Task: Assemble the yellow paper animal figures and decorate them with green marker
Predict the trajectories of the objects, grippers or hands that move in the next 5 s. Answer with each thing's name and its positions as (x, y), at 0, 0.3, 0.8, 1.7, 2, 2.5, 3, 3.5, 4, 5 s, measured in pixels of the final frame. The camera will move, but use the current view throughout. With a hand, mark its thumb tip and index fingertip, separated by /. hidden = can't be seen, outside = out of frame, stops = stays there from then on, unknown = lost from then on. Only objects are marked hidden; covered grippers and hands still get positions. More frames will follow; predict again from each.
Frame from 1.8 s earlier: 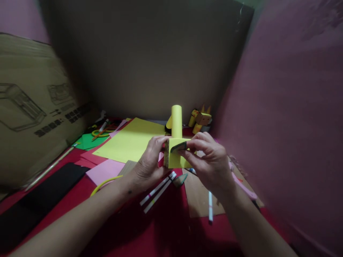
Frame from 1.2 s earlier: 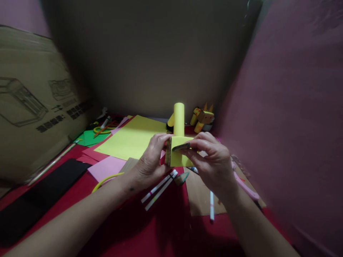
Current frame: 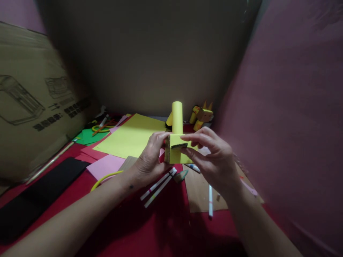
yellow paper animal figure: (177, 137) (177, 138) (177, 137) (176, 136) (177, 135) (177, 135) (176, 133) (170, 131) (173, 135) (171, 138)
green-edged cardboard ear: (179, 146) (180, 143) (179, 142) (178, 141) (178, 141) (178, 139) (177, 138) (169, 145) (188, 127) (175, 133)
left hand: (173, 156)/(177, 136) (172, 154)/(177, 137) (171, 154)/(176, 137) (171, 157)/(175, 137) (173, 157)/(176, 137) (173, 157)/(175, 137) (174, 159)/(175, 136) (172, 155)/(168, 131) (173, 157)/(169, 133) (171, 157)/(169, 134)
right hand: (185, 147)/(180, 141) (183, 144)/(178, 144) (182, 143)/(177, 146) (182, 142)/(178, 139) (182, 142)/(178, 138) (183, 137)/(179, 140) (183, 136)/(178, 135) (181, 141)/(170, 137) (199, 131)/(190, 126) (180, 130)/(171, 132)

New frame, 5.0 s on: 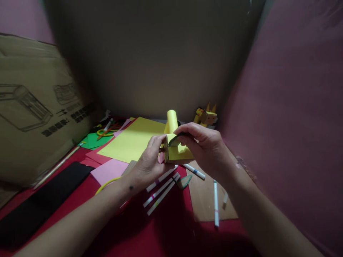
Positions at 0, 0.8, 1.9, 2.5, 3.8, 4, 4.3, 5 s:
yellow paper animal figure: (174, 143) (173, 144) (174, 140) (172, 138) (174, 135) stops
green-edged cardboard ear: (177, 138) (172, 136) (170, 122) (169, 119) stops
green-edged cardboard ear: (184, 182) (184, 182) (184, 182) (184, 182) (184, 182) (184, 182) (184, 182) (199, 156)
left hand: (174, 162)/(172, 139) (174, 159)/(169, 136) (175, 149)/(171, 128) (175, 145)/(168, 121) (172, 146)/(167, 121) (172, 146)/(167, 120) (173, 146)/(166, 119) (176, 144)/(169, 121)
right hand: (183, 135)/(174, 138) (179, 138)/(168, 132) (175, 122)/(166, 117) (172, 119)/(163, 112) (188, 115)/(188, 112) (192, 118)/(190, 117) (200, 149)/(195, 145) (206, 158)/(200, 158)

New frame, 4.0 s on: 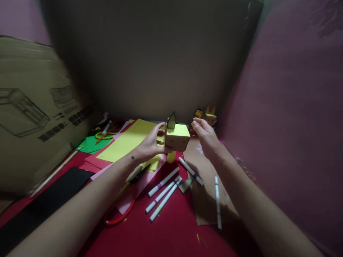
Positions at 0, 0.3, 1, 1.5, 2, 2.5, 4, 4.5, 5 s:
green-edged cardboard ear: (186, 185) (186, 185) (201, 159) (193, 120) (187, 121) stops
left hand: (174, 149)/(168, 123) (175, 149)/(167, 122) (177, 147)/(170, 123) (177, 147)/(170, 124) (177, 147)/(170, 123) (177, 147)/(170, 124) (173, 106)/(166, 96) (164, 134)/(156, 123) (165, 152)/(158, 133)
right hand: (193, 121)/(191, 119) (201, 151)/(197, 148) (208, 161)/(202, 161) (200, 119)/(195, 115) (191, 120)/(181, 110) (190, 120)/(183, 110) (193, 123)/(191, 120) (199, 127)/(195, 132) (195, 144)/(191, 140)

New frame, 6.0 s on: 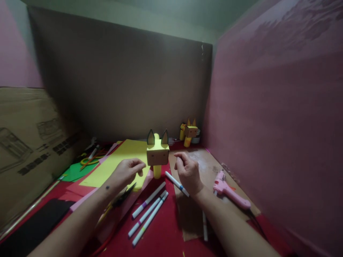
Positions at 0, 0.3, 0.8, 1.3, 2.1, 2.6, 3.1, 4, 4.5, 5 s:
left hand: (147, 165)/(143, 171) (148, 170)/(142, 177) (147, 170)/(143, 176) (147, 171)/(144, 175) (147, 172)/(145, 175) (142, 169)/(140, 173) (139, 169)/(137, 173) (143, 168)/(145, 159) (151, 167)/(151, 152) (152, 162)/(149, 150)
right hand: (179, 158)/(173, 157) (179, 158)/(173, 158) (179, 158)/(174, 157) (180, 157)/(174, 156) (179, 158)/(174, 157) (182, 154)/(179, 153) (180, 157)/(177, 158) (170, 164)/(171, 152) (152, 162)/(164, 144) (148, 160)/(172, 139)

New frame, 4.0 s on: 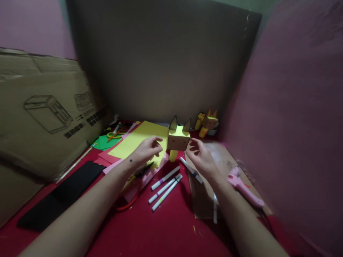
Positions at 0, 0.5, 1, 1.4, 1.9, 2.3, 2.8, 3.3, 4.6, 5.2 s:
yellow paper animal figure: (178, 139) (177, 138) (177, 134) (181, 128) (183, 129) (184, 136) (182, 141) (175, 136) (178, 138) (179, 138)
green-edged cardboard ear: (174, 124) (173, 124) (176, 122) (184, 115) (206, 117) (215, 120) (211, 117) (199, 111) (189, 118) (190, 119)
green-edged cardboard ear: (186, 126) (187, 127) (190, 122) (197, 115) (211, 112) (210, 115) (200, 112) (187, 105) (179, 116) (180, 116)
left hand: (162, 150)/(163, 142) (170, 150)/(170, 136) (172, 146)/(169, 134) (174, 145)/(171, 129) (145, 128)/(136, 120) (149, 128)/(151, 126) (150, 129)/(170, 136) (166, 135)/(175, 138) (176, 143)/(177, 140) (177, 140)/(179, 140)
right hand: (187, 151)/(189, 139) (171, 146)/(184, 131) (169, 143)/(192, 127) (177, 137)/(196, 123) (202, 141)/(202, 127) (214, 145)/(204, 132) (213, 138)/(206, 130) (200, 126)/(194, 124) (209, 146)/(206, 140) (195, 154)/(193, 145)

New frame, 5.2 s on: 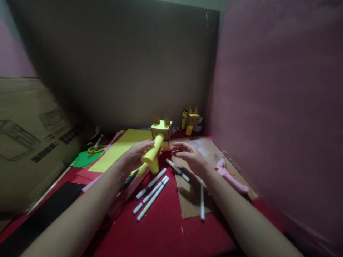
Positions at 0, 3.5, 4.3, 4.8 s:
black yarn ball: hidden (128, 174) (188, 185) (190, 188)
left hand: (157, 143)/(160, 143) (113, 212)/(126, 164) (179, 196)/(173, 198) (134, 176)/(127, 179)
right hand: (176, 155)/(174, 146) (151, 218)/(163, 149) (187, 192)/(187, 170) (195, 193)/(186, 177)

